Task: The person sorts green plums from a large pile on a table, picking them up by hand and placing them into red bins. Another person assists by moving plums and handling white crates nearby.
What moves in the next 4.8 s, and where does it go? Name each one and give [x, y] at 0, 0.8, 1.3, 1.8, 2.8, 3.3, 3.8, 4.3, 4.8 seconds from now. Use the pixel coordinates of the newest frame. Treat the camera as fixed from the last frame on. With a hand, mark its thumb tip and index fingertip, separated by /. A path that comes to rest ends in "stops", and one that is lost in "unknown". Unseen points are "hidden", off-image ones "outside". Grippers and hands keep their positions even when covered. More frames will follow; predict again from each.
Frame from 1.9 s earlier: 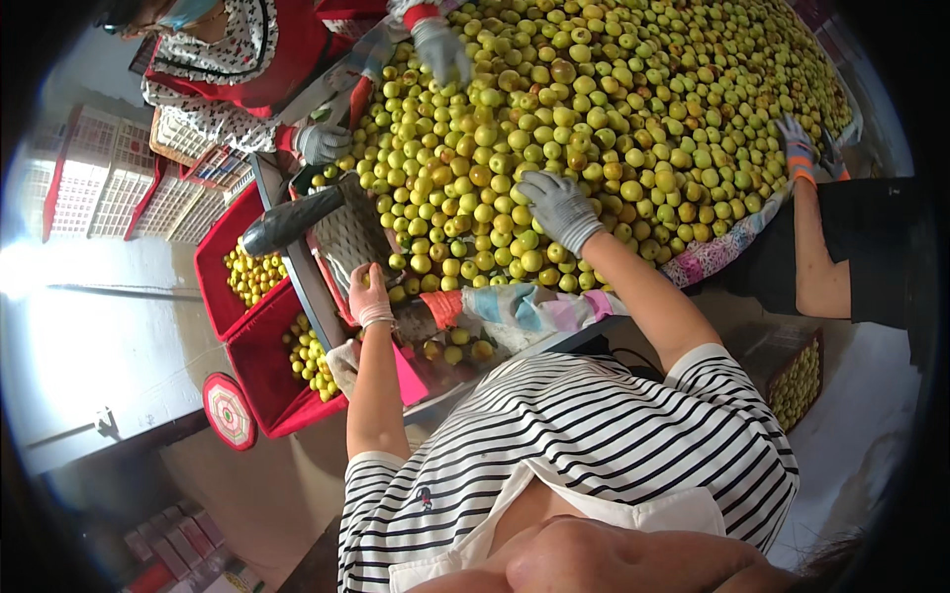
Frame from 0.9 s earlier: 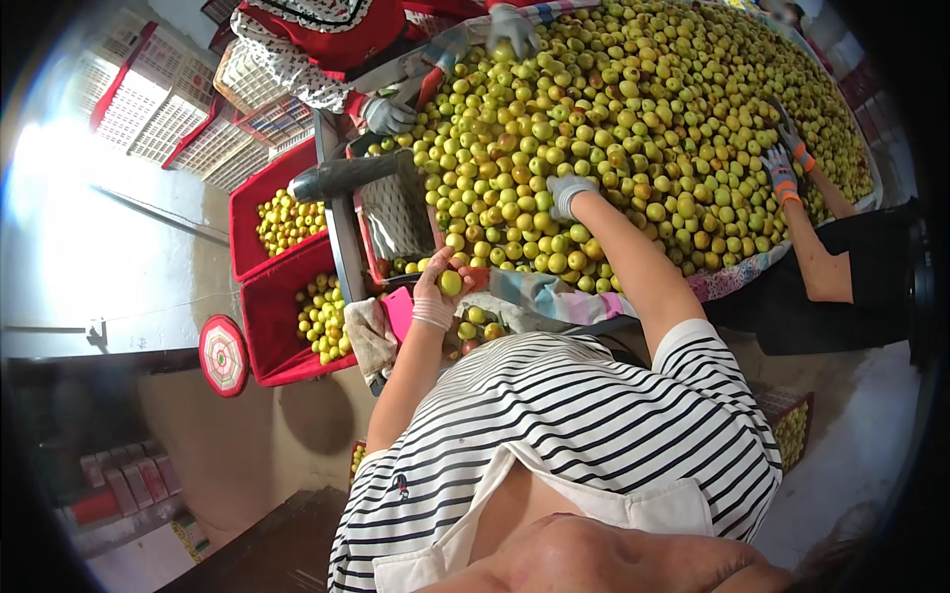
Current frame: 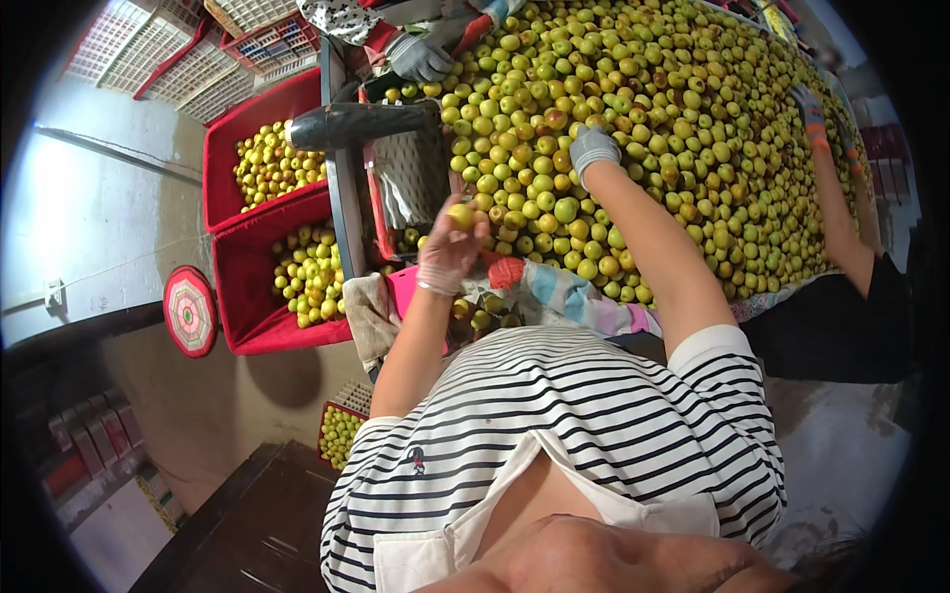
handful of green plums: hidden [616, 256] [587, 276] [576, 269] [423, 212] [415, 218] [429, 210] [437, 209] [435, 214]
left hand: [443, 218]/[455, 196] [298, 280]/[300, 269] [495, 216]/[495, 211] [308, 173]/[314, 162] [385, 194]/[420, 193] [381, 194]/[416, 198] [398, 182]/[427, 191] [413, 180]/[436, 192] [413, 186]/[435, 197]
right hand: [586, 160]/[589, 142] [618, 224]/[600, 230] [594, 247]/[574, 250] [572, 252]/[559, 248] [544, 263]/[528, 242] [535, 173]/[529, 142] [558, 197]/[568, 167] [531, 235]/[537, 202] [493, 181]/[495, 151]

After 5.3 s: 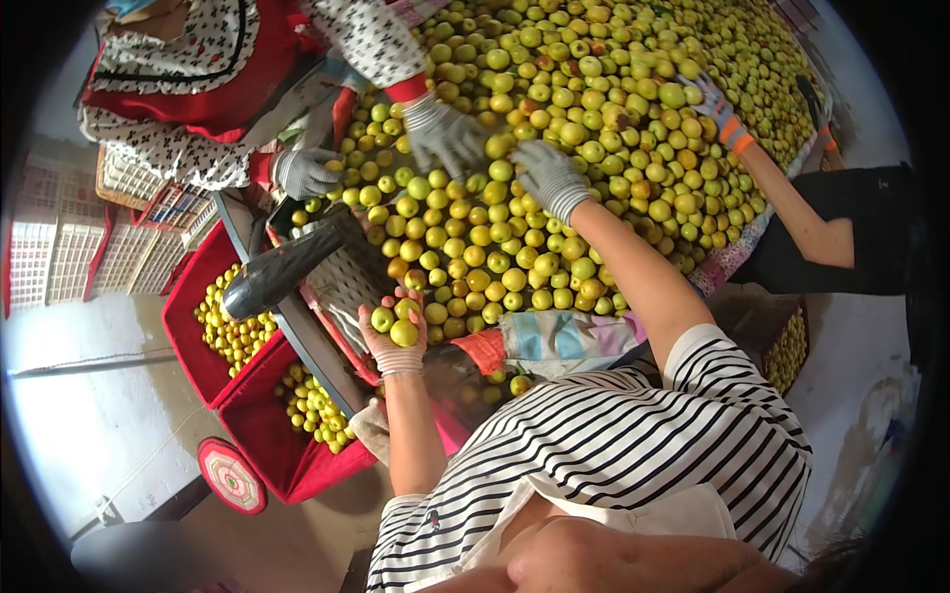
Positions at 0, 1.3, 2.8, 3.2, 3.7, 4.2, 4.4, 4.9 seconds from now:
handful of green plums: [398, 322] [398, 323] [409, 321] [413, 322] [413, 318] [361, 351] [294, 410] hidden
reddish-brown plum: hidden [577, 157] [524, 149] [325, 116] [219, 266] hidden hidden hidden
left hand: [360, 308]/[386, 306] [363, 302]/[388, 302] [371, 305]/[398, 301] [377, 305]/[402, 302] [379, 305]/[402, 299] [326, 347]/[346, 336] [271, 416]/[283, 398] [293, 405]/[298, 395]
right hand: [513, 175]/[509, 157] [568, 132]/[559, 145] [529, 152]/[536, 132] [325, 125]/[334, 106] [191, 260]/[212, 272] [252, 207]/[245, 205] [447, 163]/[442, 155] [540, 317]/[513, 290]

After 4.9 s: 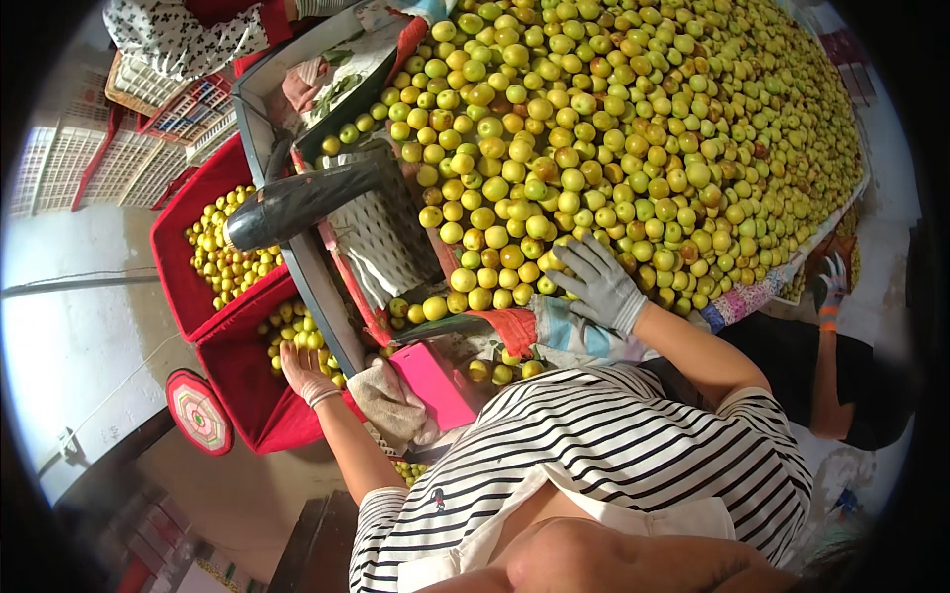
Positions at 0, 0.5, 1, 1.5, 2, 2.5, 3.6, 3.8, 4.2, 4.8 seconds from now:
yellow-green plum: hidden hidden hidden hidden [456, 178] [189, 263] hidden hidden hidden hidden
left hand: [283, 348]/[288, 336] [661, 405]/[690, 319] [488, 197]/[490, 181] [468, 199]/[465, 179] [443, 192]/[450, 161] [202, 282]/[215, 249] [426, 272]/[402, 247] [427, 274]/[402, 249] [431, 271]/[408, 247] [426, 263]/[407, 242]
right hand: [569, 306]/[552, 272] [546, 289]/[534, 257] [539, 291]/[529, 263] [529, 282]/[516, 257] [527, 281]/[515, 253] [525, 277]/[514, 252] [520, 278]/[511, 256] [654, 212]/[654, 204] [663, 195]/[677, 193] [649, 195]/[648, 188]

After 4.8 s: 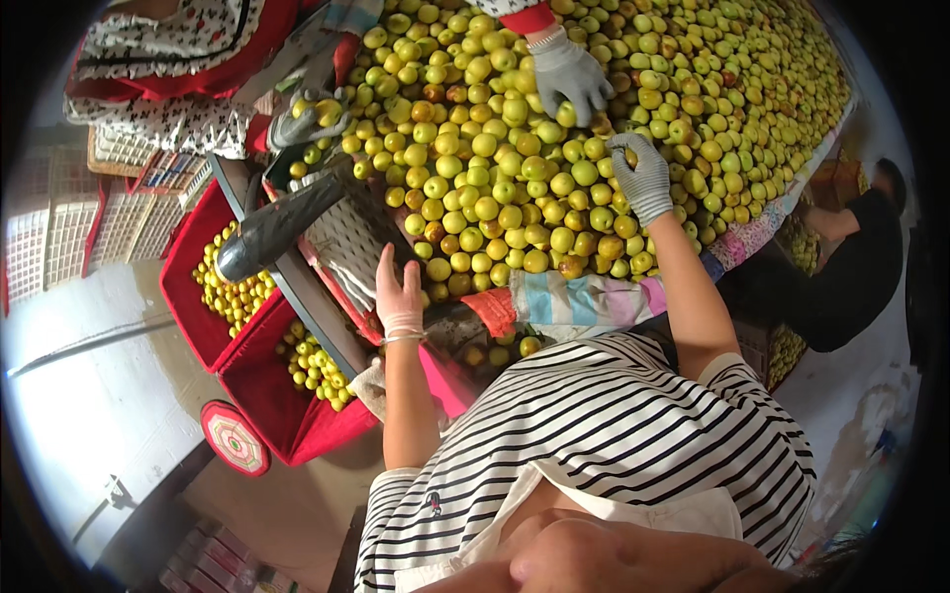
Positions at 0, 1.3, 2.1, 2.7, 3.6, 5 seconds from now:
handful of yellow plums: [628, 156] hidden [317, 250] hidden hidden hidden
left hand: [407, 260]/[387, 243] [362, 224]/[374, 210] [367, 220]/[376, 205] [363, 230]/[371, 209] [374, 193]/[370, 175] [370, 197]/[367, 176]
right hand: [613, 150]/[612, 143] [464, 261]/[457, 239] [309, 256]/[285, 246] [402, 163]/[384, 134] [522, 307]/[510, 280] [514, 315]/[504, 281]

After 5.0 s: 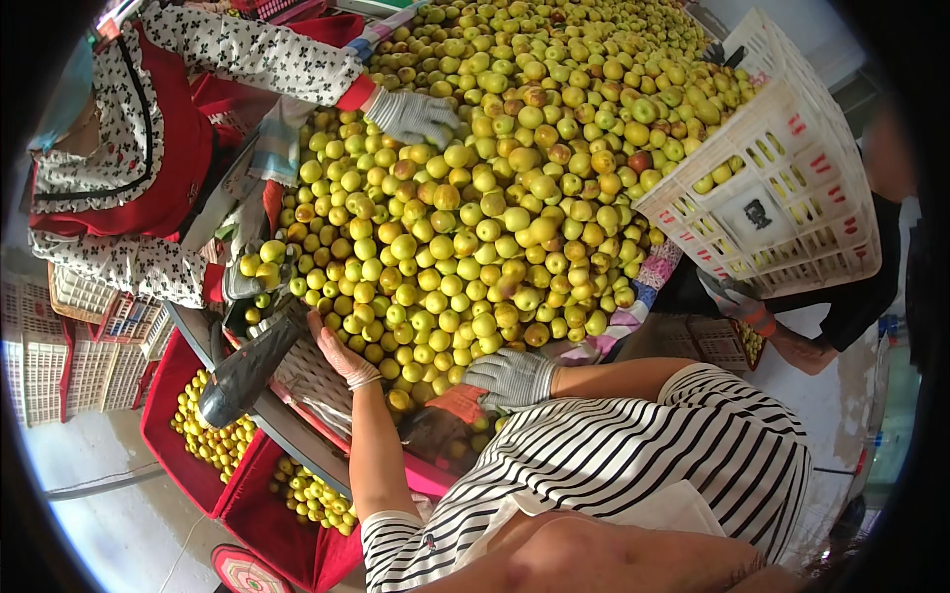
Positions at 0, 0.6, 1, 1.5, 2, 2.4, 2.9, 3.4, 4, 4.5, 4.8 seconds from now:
left hand: [323, 331]/[315, 311] [324, 331]/[313, 312] [325, 332]/[314, 313] [325, 337]/[312, 316] [323, 337]/[311, 316] [321, 337]/[310, 315] [347, 335]/[319, 319] [378, 353]/[364, 334] [386, 351]/[353, 334] [383, 360]/[352, 343] [385, 365]/[355, 348]
right hand: [483, 404]/[465, 376] [484, 405]/[466, 376] [481, 405]/[464, 377] [479, 406]/[462, 379] [476, 403]/[462, 378] [475, 402]/[457, 377] [466, 395]/[452, 374] [462, 389]/[450, 367] [539, 381]/[531, 371] [505, 261]/[500, 243] [559, 205]/[557, 212]

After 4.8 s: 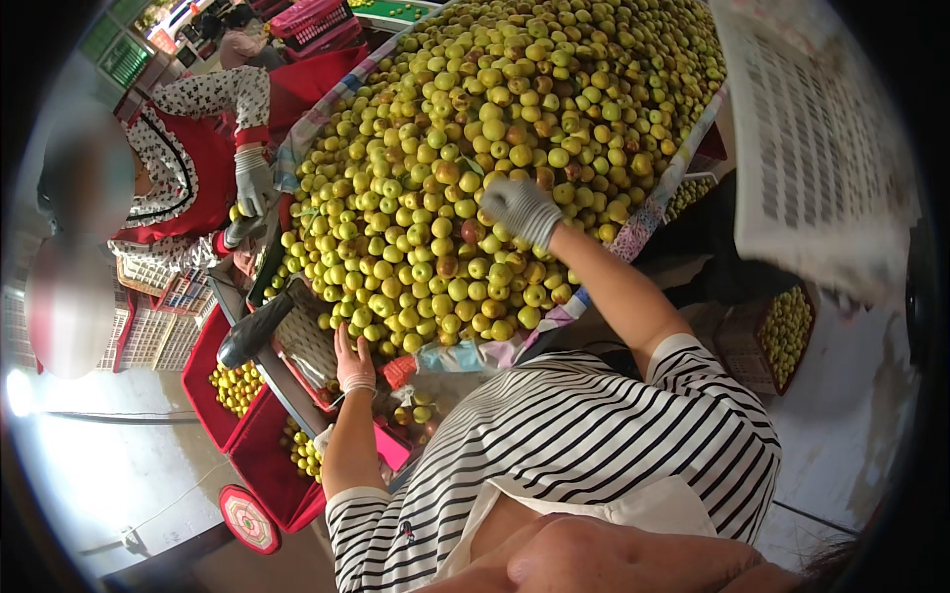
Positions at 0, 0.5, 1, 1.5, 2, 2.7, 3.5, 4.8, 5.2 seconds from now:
handful of yellow and brown plums: hidden hidden [579, 144] [613, 104] [638, 74] [624, 92] [601, 122] [436, 313] [315, 414]
left hand: [363, 335]/[342, 320] [363, 342]/[343, 328] [360, 345]/[341, 330] [358, 346]/[339, 332] [356, 348]/[337, 335] [357, 347]/[339, 335] [361, 344]/[341, 332] [368, 328]/[350, 318] [380, 327]/[357, 317]
right hand: [484, 194]/[493, 201] [511, 105]/[499, 87] [570, 105]/[573, 102] [612, 60]/[618, 45] [634, 48]/[643, 46] [618, 67]/[634, 54] [599, 110]/[594, 101] [418, 310]/[411, 295] [294, 411]/[305, 409]

